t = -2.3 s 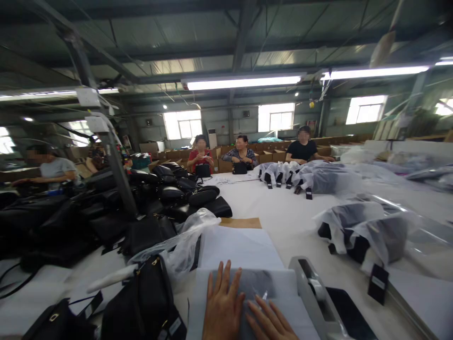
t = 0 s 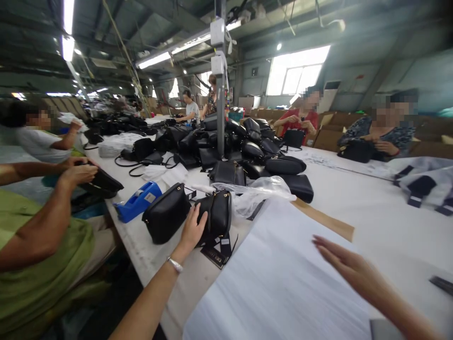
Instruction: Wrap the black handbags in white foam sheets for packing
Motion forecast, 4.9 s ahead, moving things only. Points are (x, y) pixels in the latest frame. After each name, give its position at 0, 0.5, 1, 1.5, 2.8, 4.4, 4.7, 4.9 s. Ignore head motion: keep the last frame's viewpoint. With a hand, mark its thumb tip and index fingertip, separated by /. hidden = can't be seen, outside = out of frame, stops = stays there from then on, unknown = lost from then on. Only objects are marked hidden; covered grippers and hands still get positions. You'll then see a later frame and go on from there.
black leather handbag: (214, 217) (207, 217) (261, 246) (283, 289) (285, 288) (289, 288) stops
white foam sheet: (283, 283) (283, 283) (283, 283) (283, 283) (283, 283) (290, 251) (292, 250) (293, 247)
left hand: (207, 214)/(202, 205) (197, 215)/(192, 208) (209, 247)/(227, 231) (235, 244)/(239, 242) (227, 241)/(223, 220) unknown

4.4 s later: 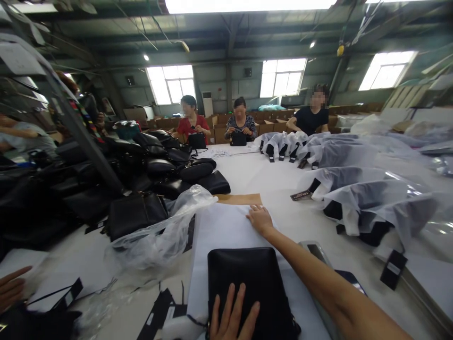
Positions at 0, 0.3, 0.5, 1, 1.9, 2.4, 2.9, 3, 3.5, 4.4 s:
white foam sheet: (237, 241) (237, 241) (237, 241) (251, 254) (250, 282) (248, 272) (257, 286) (250, 283) (253, 296) (247, 293)
right hand: (248, 215)/(248, 214) (251, 210)/(249, 212) (255, 219)/(252, 219) (278, 287)/(267, 268) (299, 317)/(272, 310) unknown

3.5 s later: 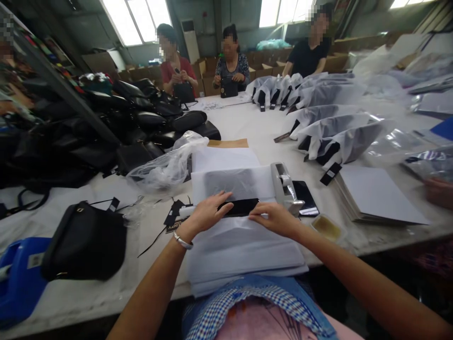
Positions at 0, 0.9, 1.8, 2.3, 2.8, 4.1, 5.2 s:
left hand: (232, 205)/(232, 194) (221, 196)/(225, 197) (234, 199)/(240, 189) stops
right hand: (251, 216)/(250, 219) (254, 192)/(246, 191) (262, 175)/(261, 169) (294, 191)/(291, 194) (303, 208)/(300, 208) (243, 174)/(230, 161) (296, 194)/(293, 195)

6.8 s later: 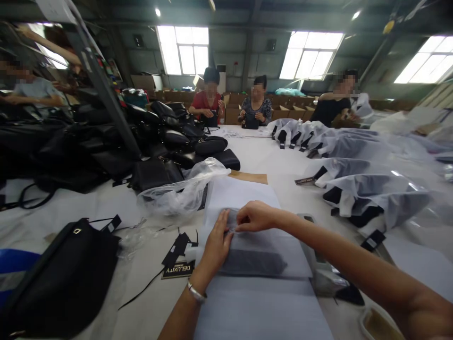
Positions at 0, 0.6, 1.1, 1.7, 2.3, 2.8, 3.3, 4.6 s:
black leather handbag: (249, 246) (249, 246) (251, 244) (251, 205) (304, 186) hidden hidden hidden
black leather handbag: (67, 281) (67, 281) (67, 281) (67, 281) (67, 281) (67, 281) (51, 298) (273, 270)
white foam sheet: (249, 246) (250, 246) (251, 244) (253, 205) (303, 187) hidden hidden hidden
left hand: (231, 232)/(229, 211) (230, 233)/(227, 213) (256, 233)/(254, 212) (228, 219)/(217, 200) (289, 187)/(278, 172) unknown
right hand: (239, 231)/(241, 228) (236, 222)/(240, 206) (265, 281)/(258, 247) (271, 216)/(268, 197) (330, 184)/(323, 174) unknown

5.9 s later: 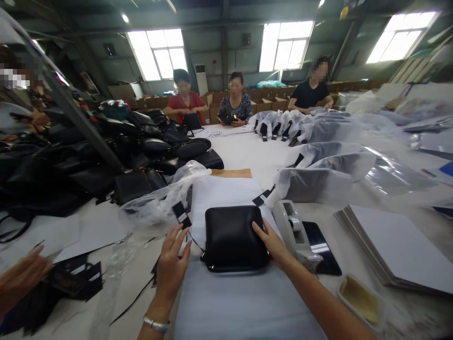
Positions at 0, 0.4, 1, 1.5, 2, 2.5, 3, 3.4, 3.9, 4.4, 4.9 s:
white foam sheet: (237, 279) (237, 279) (237, 279) (237, 279) (237, 279) (237, 279) (229, 202) (233, 194) (235, 199) (229, 216) (228, 220)
left hand: (189, 243)/(187, 230) (206, 231)/(205, 217) (208, 236)/(208, 220) (237, 257)/(241, 235) (233, 257)/(241, 235) (228, 259)/(241, 235) (234, 261)/(241, 236) (218, 212)/(226, 192) (224, 203)/(226, 207) (223, 235)/(231, 229) (224, 244)/(232, 239)
right hand: (255, 222)/(255, 215) (255, 247)/(262, 223) (262, 256)/(264, 235) (344, 296)/(352, 281) (313, 251)/(318, 255) (233, 189)/(238, 182) (237, 184)/(236, 186) (243, 196)/(239, 197) (251, 205)/(240, 195) (254, 212)/(248, 213) (242, 201)/(239, 191)

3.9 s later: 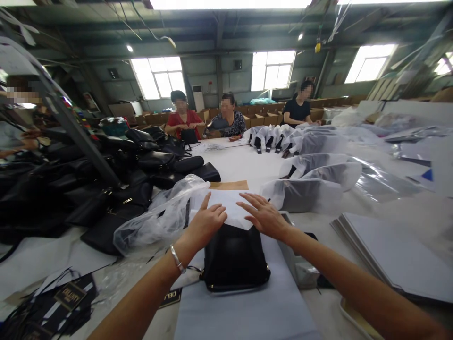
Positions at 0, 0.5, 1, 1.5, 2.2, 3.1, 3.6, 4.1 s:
white foam sheet: (232, 212) (227, 230) (226, 234) (234, 239) (234, 242) (235, 238) stops
left hand: (221, 216)/(224, 220) (221, 249)/(229, 244) (222, 259)/(230, 254) (214, 271)/(224, 261) (229, 274)/(232, 257) (234, 291)/(236, 268) (235, 287)/(235, 266) (238, 291)/(236, 268)
right hand: (248, 218)/(237, 208) (251, 225)/(246, 225) (240, 214)/(236, 203) (285, 243)/(280, 243) (251, 272)/(239, 269) outside outside (267, 332)/(266, 339)

